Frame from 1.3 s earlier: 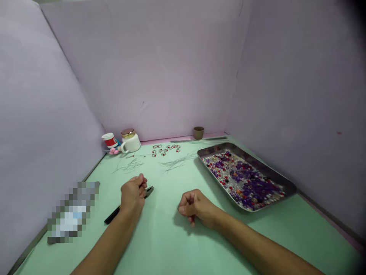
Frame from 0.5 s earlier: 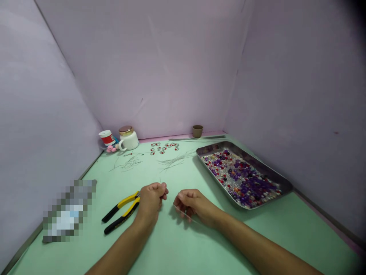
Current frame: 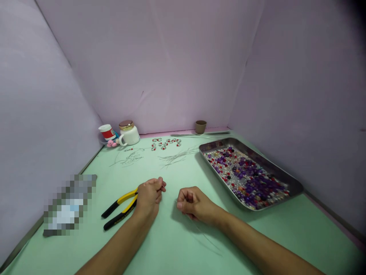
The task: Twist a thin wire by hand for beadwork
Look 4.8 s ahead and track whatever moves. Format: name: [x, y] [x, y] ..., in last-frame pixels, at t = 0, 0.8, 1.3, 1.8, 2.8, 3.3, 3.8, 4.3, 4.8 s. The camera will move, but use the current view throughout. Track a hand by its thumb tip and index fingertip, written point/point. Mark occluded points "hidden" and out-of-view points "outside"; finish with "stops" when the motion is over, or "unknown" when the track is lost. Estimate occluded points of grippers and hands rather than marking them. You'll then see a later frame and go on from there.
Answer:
thin silver wire: [173, 199] [172, 198] [171, 204] [172, 204] [174, 201] [172, 210] [160, 199] [151, 181] [170, 220]
left hand: [161, 176]/[159, 183] [162, 177]/[161, 182] [156, 175]/[155, 180] [164, 175]/[166, 176] [171, 180]/[171, 183] [170, 186]/[169, 188] [145, 171]/[143, 169] [127, 163]/[124, 160] [172, 186]/[172, 189]
right hand: [175, 209]/[183, 210] [173, 210]/[179, 208] [172, 217]/[180, 214] [173, 209]/[180, 209] [172, 204]/[177, 208] [169, 214]/[179, 214] [170, 220]/[178, 218] [180, 203]/[188, 206] [192, 172]/[202, 184]

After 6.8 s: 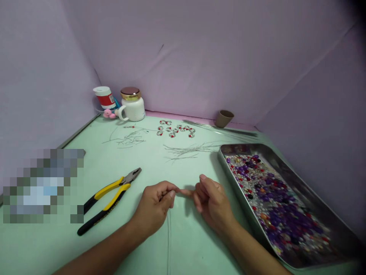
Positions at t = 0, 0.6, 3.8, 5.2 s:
thin silver wire: [169, 225] [167, 221] [156, 197] [182, 209]
left hand: [176, 192]/[179, 194] [172, 191]/[173, 194] [158, 179]/[156, 178] [179, 183]/[181, 176]
right hand: [200, 175]/[208, 197] [202, 170]/[207, 191] [163, 227]/[171, 238] [189, 224]/[181, 218]

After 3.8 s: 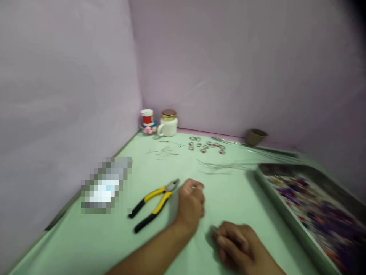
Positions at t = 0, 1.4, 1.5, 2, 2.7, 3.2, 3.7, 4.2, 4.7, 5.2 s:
thin silver wire: [205, 208] [238, 223] [238, 223] [238, 225] [239, 203] [238, 215] [238, 218] [233, 223] [226, 230] [251, 267]
left hand: [205, 189]/[203, 189] [231, 195]/[229, 189] [232, 196]/[231, 191] [227, 193]/[224, 190] [212, 175]/[211, 172] [216, 182]/[215, 180] [220, 182]/[216, 182] [216, 181]/[213, 182] [210, 181]/[205, 186] [238, 199]/[233, 203]
right hand: [216, 240]/[224, 254] [252, 237]/[237, 233] [252, 237]/[238, 232] [250, 238]/[240, 237] [252, 234]/[244, 232] [249, 235]/[243, 234] [250, 238]/[241, 236] [249, 246]/[237, 242] [249, 266]/[240, 259] [252, 244]/[245, 246]

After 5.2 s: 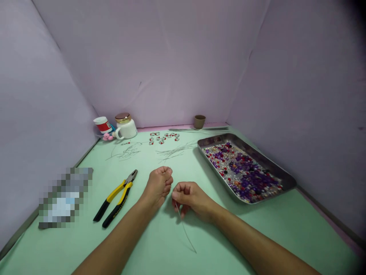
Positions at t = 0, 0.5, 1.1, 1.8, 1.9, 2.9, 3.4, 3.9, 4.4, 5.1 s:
thin silver wire: [177, 208] [164, 188] [161, 175] [181, 194] [181, 195] [176, 193] [175, 193] [170, 189] [180, 183] [181, 189]
left hand: [173, 170]/[169, 173] [153, 161]/[149, 164] [141, 156]/[134, 158] [178, 172]/[180, 173] [178, 173]/[180, 174] [175, 174]/[173, 175] [172, 171]/[170, 174] [166, 168]/[163, 169] [180, 176]/[176, 177] [166, 168]/[162, 170]
right hand: [173, 192]/[176, 198] [170, 203]/[176, 205] [184, 196]/[188, 198] [176, 192]/[178, 195] [176, 192]/[178, 194] [172, 194]/[180, 194] [172, 197]/[180, 197] [173, 204]/[178, 201] [179, 185]/[182, 188] [179, 187]/[183, 189]

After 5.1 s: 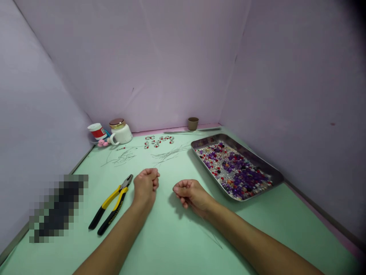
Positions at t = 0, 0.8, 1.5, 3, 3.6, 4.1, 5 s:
thin silver wire: [174, 191] [188, 201] [158, 187] [169, 194] [169, 187] [172, 182] [182, 187]
left hand: [160, 171]/[156, 173] [174, 177]/[170, 179] [147, 166]/[140, 168] [160, 171]/[158, 173] [168, 178]/[167, 179] [172, 177]/[172, 182] [184, 189]/[181, 195]
right hand: [173, 189]/[177, 191] [175, 187]/[177, 190] [169, 200]/[173, 202] [170, 194]/[168, 186] [171, 195]/[169, 193] [172, 185]/[172, 188] [180, 176]/[185, 181]

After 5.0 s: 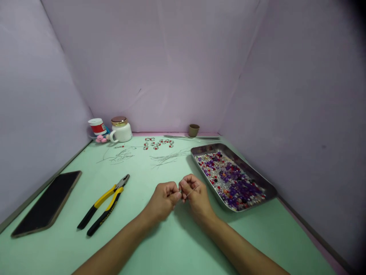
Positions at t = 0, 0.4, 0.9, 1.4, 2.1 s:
thin silver wire: [181, 192] [186, 197] [179, 190] [186, 194] [186, 177]
left hand: [183, 195]/[179, 200] [184, 202]/[181, 208] [182, 190]/[176, 197] [189, 201]/[183, 205] [186, 198]/[179, 203]
right hand: [180, 181]/[183, 186] [183, 177]/[186, 183] [177, 183]/[176, 186] [188, 172]/[191, 179] [192, 140]/[195, 146]

